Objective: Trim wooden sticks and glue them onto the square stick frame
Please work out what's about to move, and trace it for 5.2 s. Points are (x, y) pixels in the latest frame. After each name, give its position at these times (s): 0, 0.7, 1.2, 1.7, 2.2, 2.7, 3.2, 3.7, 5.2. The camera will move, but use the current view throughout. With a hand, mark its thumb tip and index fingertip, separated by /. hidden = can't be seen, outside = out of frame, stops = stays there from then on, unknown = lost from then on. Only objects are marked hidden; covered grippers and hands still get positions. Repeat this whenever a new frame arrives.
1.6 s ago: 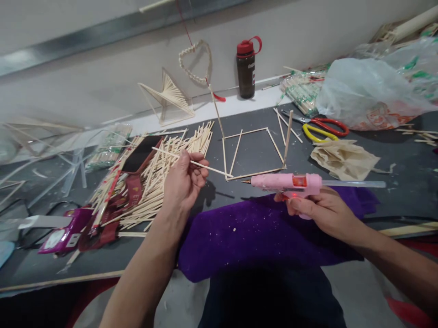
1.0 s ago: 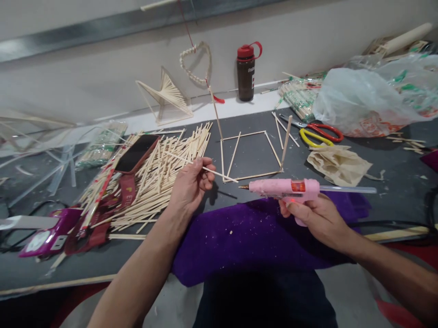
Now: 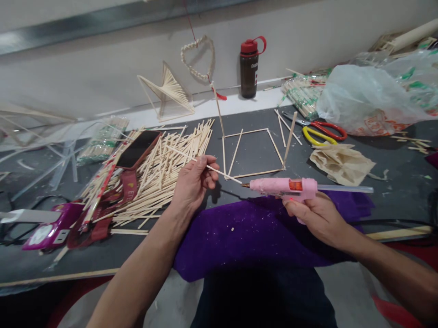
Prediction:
thin wooden stick: (203, 164) (203, 165) (204, 166) (204, 165) (194, 161) (191, 150) (197, 148) (203, 147) (209, 153)
left hand: (210, 154)/(214, 161) (209, 154)/(213, 161) (209, 155)/(213, 162) (209, 155)/(214, 162) (203, 151)/(209, 157) (209, 151)/(214, 156) (215, 153)/(220, 158) (219, 154)/(222, 164) (228, 177)/(227, 177)
right hand: (287, 203)/(297, 221) (289, 202)/(295, 219) (288, 203)/(296, 220) (287, 203)/(296, 221) (287, 201)/(289, 215) (287, 202)/(286, 215) (288, 204)/(287, 216) (289, 204)/(284, 213) (288, 204)/(281, 210)

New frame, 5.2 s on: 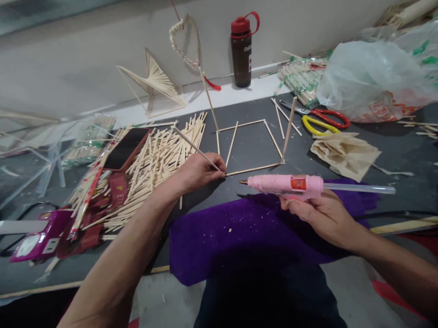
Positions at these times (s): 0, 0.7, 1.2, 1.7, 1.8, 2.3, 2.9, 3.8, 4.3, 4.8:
pink hot glue gun: (289, 186) (291, 188) (292, 187) (289, 185) (289, 186) (288, 186) (289, 187) (291, 190) (299, 196) (297, 198)
thin wooden stick: (232, 143) (232, 143) (232, 143) (232, 143) (232, 143) (232, 143) (234, 146) (48, 149) (178, 193) (179, 195)
left hand: (224, 175)/(223, 175) (225, 175)/(224, 178) (225, 175)/(224, 178) (223, 176)/(223, 176) (224, 177)/(223, 176) (215, 163)/(215, 162) (229, 154)/(226, 156) (154, 169)/(151, 168) (203, 187)/(200, 186) (208, 191)/(205, 189)
right hand: (289, 202)/(281, 208) (290, 205)/(281, 208) (290, 205)/(281, 208) (289, 201)/(281, 207) (289, 201)/(281, 207) (290, 203)/(280, 206) (290, 208)/(280, 208) (290, 208)/(279, 209) (293, 217)/(279, 214) (291, 218)/(283, 218)

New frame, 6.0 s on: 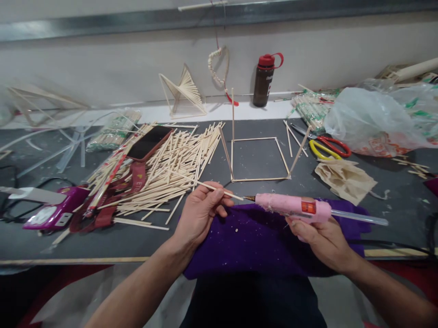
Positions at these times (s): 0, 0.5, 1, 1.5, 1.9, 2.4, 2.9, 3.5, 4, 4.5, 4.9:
right hand: (292, 224)/(290, 236) (292, 225)/(284, 229) (292, 228)/(285, 230) (292, 224)/(288, 233) stops

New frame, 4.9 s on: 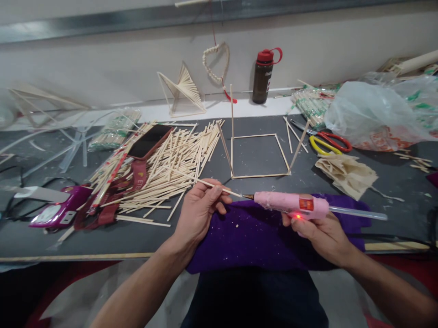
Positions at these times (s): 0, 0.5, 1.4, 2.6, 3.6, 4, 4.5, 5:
pink hot glue gun: (296, 205) (295, 204) (302, 185) (355, 150) (353, 168) stops
thin wooden stick: (225, 149) (225, 149) (225, 149) (225, 149) (225, 149) (225, 149) (235, 139) (240, 131)
thin wooden stick: (209, 184) (208, 184) (199, 178) (200, 177) (252, 144) (292, 110) (258, 133) (258, 134)
left hand: (226, 188)/(220, 186) (227, 188)/(220, 187) (226, 187)/(219, 184) (228, 191)/(220, 185) (262, 197)/(269, 200) (222, 167)/(224, 168) (232, 173)/(237, 173) (230, 175)/(237, 175)
right hand: (292, 221)/(286, 228) (291, 219)/(285, 228) (315, 223)/(295, 201) (361, 150)/(359, 155) (263, 202)/(256, 186) (261, 149)/(262, 149) (241, 151)/(244, 152) (239, 155)/(243, 154)

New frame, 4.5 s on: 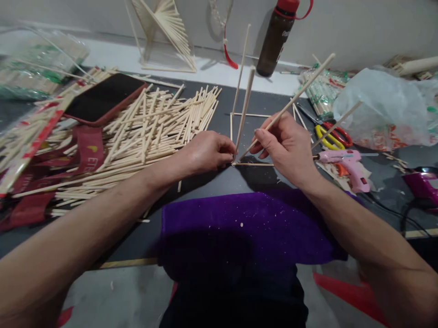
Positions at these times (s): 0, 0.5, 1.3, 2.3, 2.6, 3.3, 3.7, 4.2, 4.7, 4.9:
thin wooden stick: (244, 114) (251, 104) (251, 105) (249, 107) (248, 105) (249, 103) (249, 99) (249, 100) (242, 107) (239, 109)
thin wooden stick: (285, 108) (286, 110) (279, 117) (275, 118) (276, 118) (275, 118) (274, 118) (271, 121) (268, 125) (265, 127)
right hand: (257, 131)/(258, 133) (253, 137)/(255, 136) (248, 141)/(249, 145) (246, 144)/(244, 156) stops

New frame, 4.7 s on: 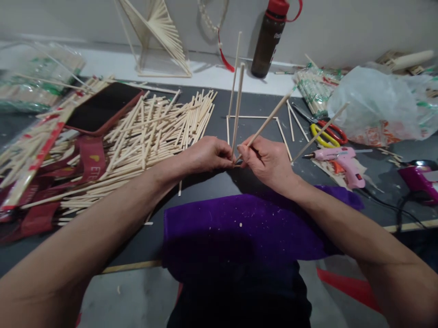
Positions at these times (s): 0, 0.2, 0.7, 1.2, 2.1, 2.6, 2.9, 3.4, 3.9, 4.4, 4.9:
thin wooden stick: (237, 111) (233, 113) (231, 114) (234, 114) (228, 103) (231, 105) (228, 102) (229, 99) (198, 100) (185, 61) (183, 90)
thin wooden stick: (262, 128) (264, 129) (263, 131) (264, 130) (270, 132) (272, 133) (271, 134) (270, 134) stops
left hand: (234, 165)/(232, 167) (234, 166)/(232, 167) (233, 165)/(230, 165) (236, 162)/(231, 163) (232, 155)/(232, 157) (232, 155)/(230, 158) (232, 152)/(229, 155) (231, 151)/(231, 150) (229, 147)/(230, 145) (227, 136)/(223, 133) (230, 147)/(225, 145)
right hand: (241, 147)/(241, 156) (243, 149)/(241, 158) (239, 153)/(237, 157) (239, 158)/(235, 158) (241, 157)/(238, 161) (240, 157)/(238, 160) (239, 157)/(238, 156) (240, 163)/(240, 152) (253, 166)/(252, 166) (330, 180)/(322, 179) (350, 167)/(349, 166)

